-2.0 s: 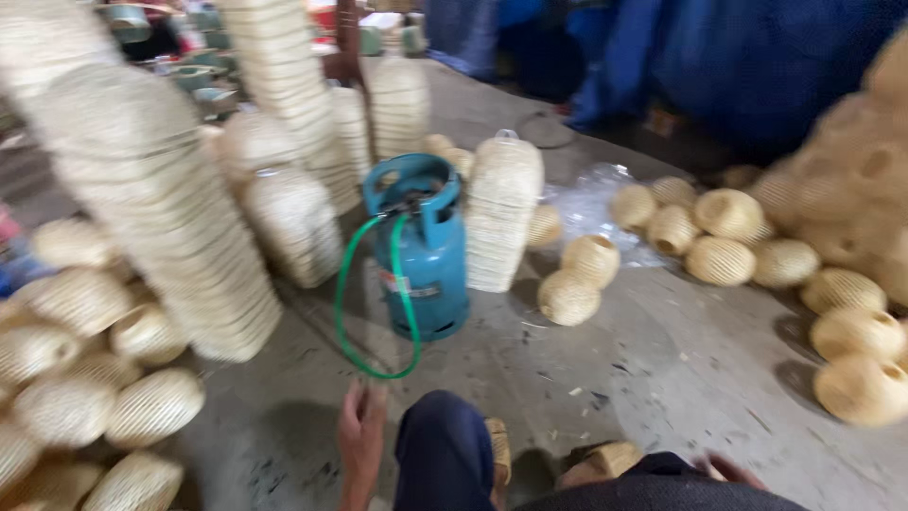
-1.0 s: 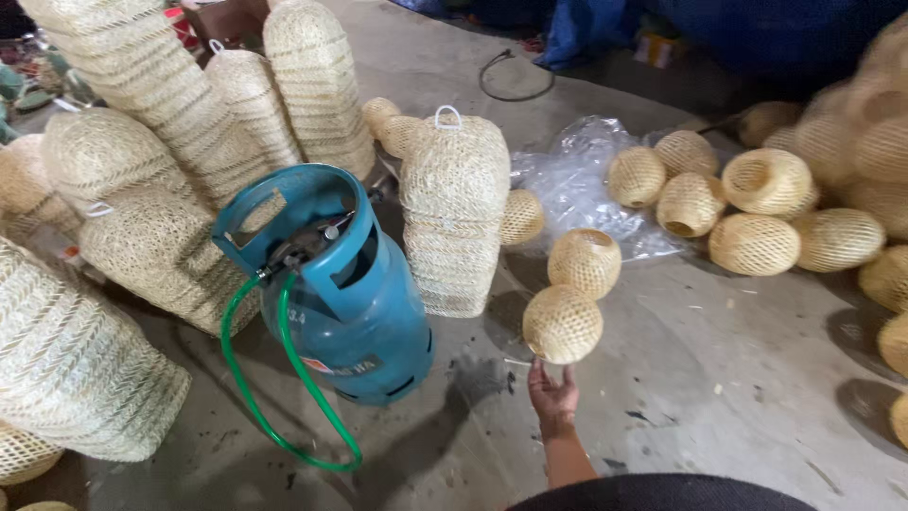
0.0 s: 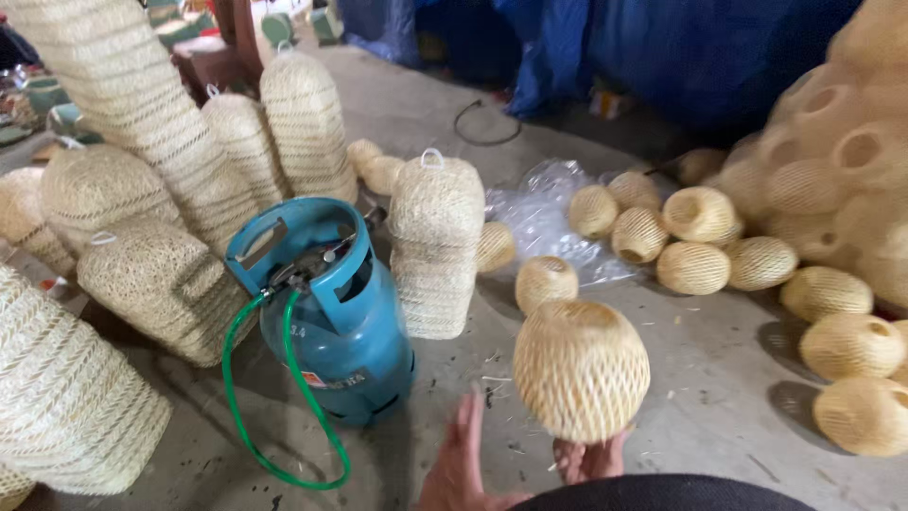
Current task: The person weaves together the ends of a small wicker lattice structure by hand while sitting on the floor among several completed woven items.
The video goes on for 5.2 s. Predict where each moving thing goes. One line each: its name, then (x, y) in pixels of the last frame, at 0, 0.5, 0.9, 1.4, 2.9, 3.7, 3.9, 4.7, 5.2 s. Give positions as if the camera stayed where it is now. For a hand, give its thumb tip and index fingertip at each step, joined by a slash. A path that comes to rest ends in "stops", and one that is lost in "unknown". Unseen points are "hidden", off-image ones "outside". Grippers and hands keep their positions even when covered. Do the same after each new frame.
round woven bamboo lantern shade: (580, 370) (596, 367) (588, 373) (588, 359) (570, 273) (536, 270) (534, 267) (526, 269) (526, 279)
left hand: (526, 497)/(471, 391) (511, 444)/(453, 336) (521, 432)/(476, 319) (524, 418)/(495, 305) (530, 404)/(496, 306) (530, 354)/(504, 307) (529, 357)/(500, 307) (533, 358)/(502, 310) (524, 349)/(502, 306)
right hand: (627, 415)/(584, 395) (601, 392)/(586, 378) (686, 382)/(636, 303) (621, 414)/(657, 316) (576, 420)/(605, 314) (560, 391)/(605, 316) (560, 394)/(610, 313) (566, 359)/(597, 315) (548, 389)/(593, 313)

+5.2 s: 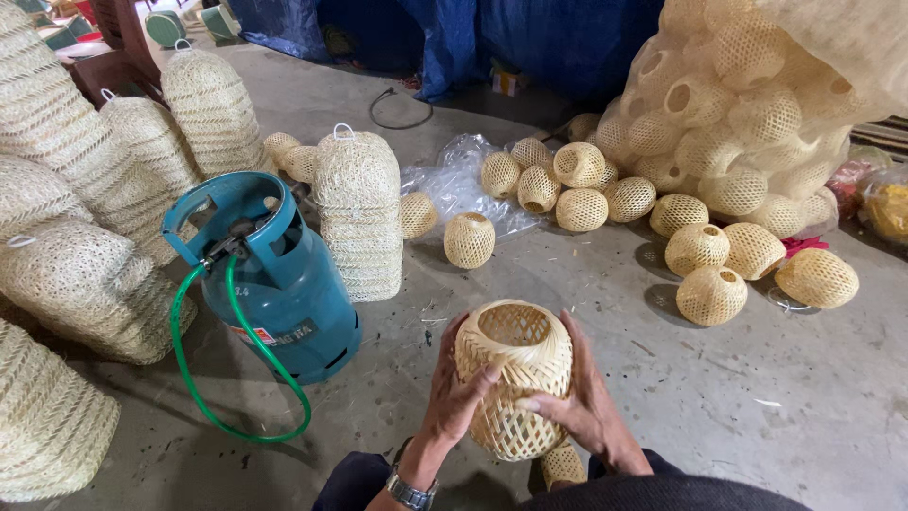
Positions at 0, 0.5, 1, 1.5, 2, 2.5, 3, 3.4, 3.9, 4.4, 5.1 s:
round woven bamboo lantern shade: (514, 379) (517, 385) (526, 407) (526, 390) (517, 384) (514, 389) stops
left hand: (497, 367)/(468, 312) (493, 370)/(478, 321) (491, 388)/(492, 330) (518, 419)/(490, 321) (504, 393)/(480, 312) (506, 384)/(469, 311) (498, 386)/(478, 315) (497, 388)/(474, 313) (503, 399)/(476, 314) (499, 388)/(470, 311) (482, 366)/(473, 312)
right hand: (525, 409)/(567, 313) (530, 419)/(563, 314) (568, 412)/(555, 326) (565, 395)/(571, 316) (544, 378)/(559, 315) (530, 390)/(561, 315) (553, 375)/(559, 318) (545, 383)/(551, 321) (532, 390)/(549, 318) (545, 383)/(555, 313) (569, 368)/(551, 315)

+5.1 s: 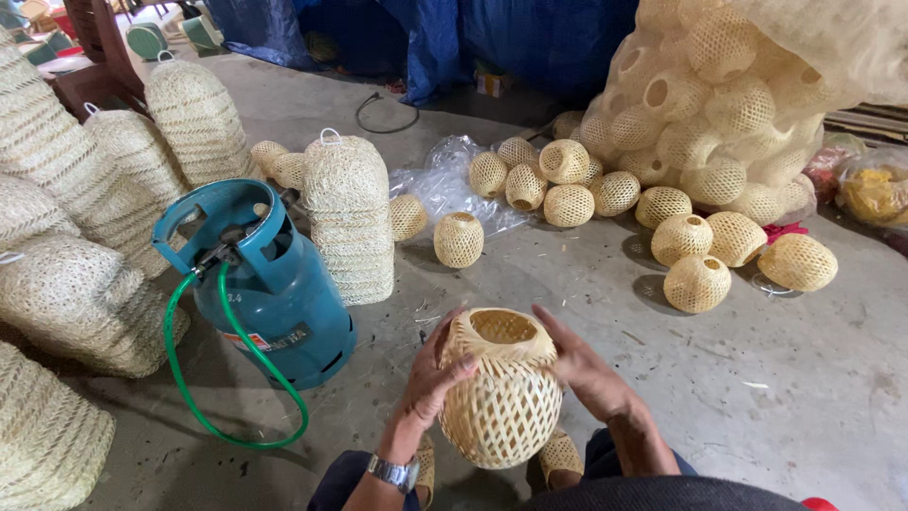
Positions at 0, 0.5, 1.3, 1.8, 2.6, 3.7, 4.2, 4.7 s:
round woven bamboo lantern shade: (501, 387) (506, 399) (491, 379) (499, 382) (488, 361) (505, 392) stops
left hand: (471, 361)/(462, 310) (466, 360)/(471, 318) (491, 394)/(467, 308) (504, 416)/(462, 312) (502, 423)/(478, 326) (485, 430)/(470, 323) (491, 417)/(473, 320) (477, 406)/(467, 320)
right hand: (556, 360)/(539, 309) (554, 372)/(541, 311) (524, 369)/(532, 321) (523, 368)/(533, 312) (513, 395)/(509, 396) (573, 389)/(557, 309) (517, 405)/(544, 310) (539, 391)/(552, 305)

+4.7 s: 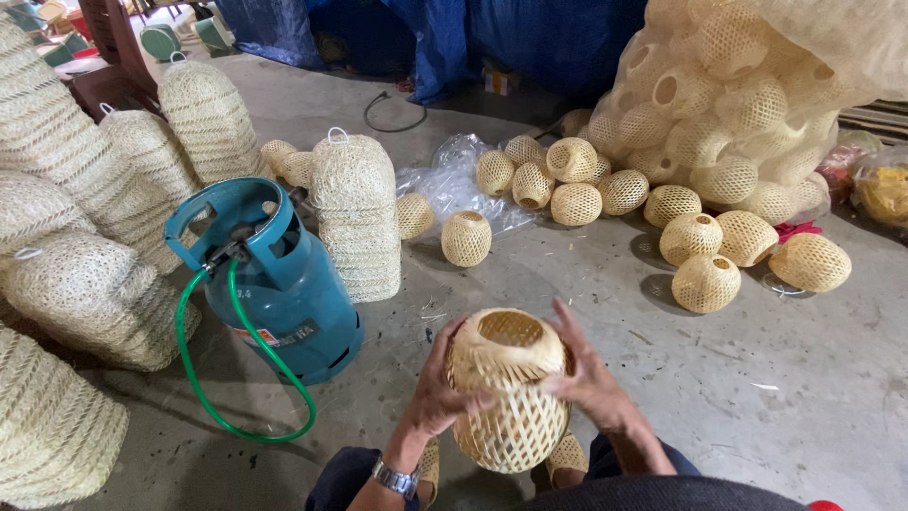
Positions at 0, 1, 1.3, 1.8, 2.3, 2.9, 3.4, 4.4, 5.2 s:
round woven bamboo lantern shade: (509, 389) (496, 382) (496, 377) (494, 382) (500, 371) (493, 370) (487, 364) (483, 365) (497, 375)
left hand: (484, 403)/(475, 318) (469, 394)/(460, 319) (467, 392)/(446, 309) (450, 371)/(450, 317) (482, 398)/(470, 315) (476, 394)/(457, 313) (456, 395)/(448, 308) (460, 409)/(440, 307) (487, 408)/(462, 308)
right hand: (546, 389)/(561, 304) (518, 409)/(543, 319) (526, 411)/(551, 310) (543, 388)/(559, 306) (520, 381)/(558, 307) (538, 366)/(552, 307) (528, 404)/(556, 325) (526, 407)/(533, 354) (529, 394)/(549, 302)

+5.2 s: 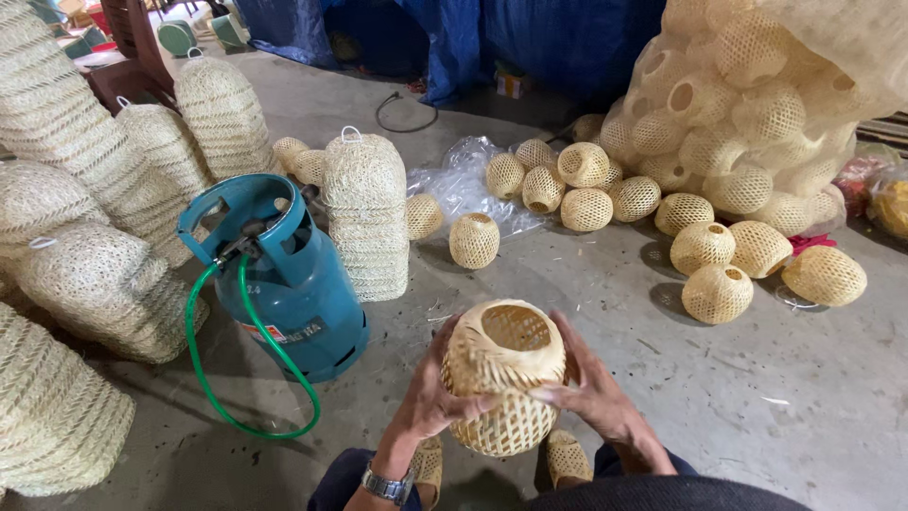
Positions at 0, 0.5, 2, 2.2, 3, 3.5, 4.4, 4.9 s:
round woven bamboo lantern shade: (502, 376) (507, 372) (508, 377) (507, 380) (492, 354) (504, 385) stops
left hand: (492, 410)/(469, 308) (509, 407)/(458, 314) (501, 429)/(465, 316) (502, 430)/(466, 315) (522, 424)/(483, 339) (480, 423)/(455, 318) (485, 375)/(464, 313) (484, 364)/(471, 320)
right hand: (535, 396)/(557, 305) (526, 388)/(549, 310) (540, 406)/(523, 377) (537, 410)/(527, 393) (518, 359)/(521, 377) (567, 401)/(552, 302) (515, 386)/(542, 313) (514, 387)/(548, 320)

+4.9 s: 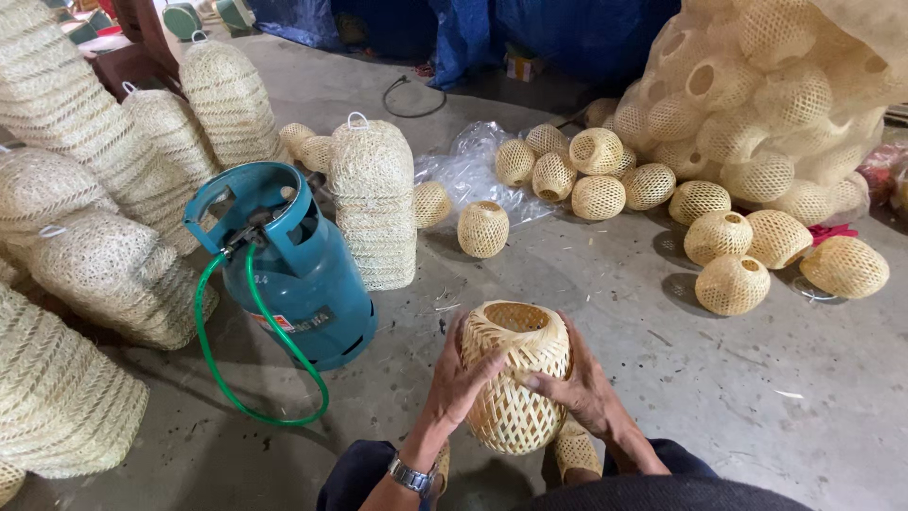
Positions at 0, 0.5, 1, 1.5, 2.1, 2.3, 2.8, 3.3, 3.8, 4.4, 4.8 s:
left hand: (497, 360)/(483, 314) (504, 357)/(483, 307) (512, 356)/(491, 297) (520, 361)/(477, 293) (492, 350)/(485, 299) (493, 349)/(484, 298) (490, 349)/(463, 298) (466, 357)/(479, 314) (504, 403)/(465, 298) (478, 371)/(444, 300) (467, 376)/(454, 310)
right hand: (528, 384)/(562, 314) (529, 365)/(561, 311) (540, 369)/(576, 306) (542, 371)/(568, 309) (558, 364)/(567, 306) (560, 364)/(569, 310) (541, 392)/(564, 313) (579, 381)/(573, 304) (550, 379)/(568, 309) (526, 394)/(551, 332) (515, 401)/(546, 342)

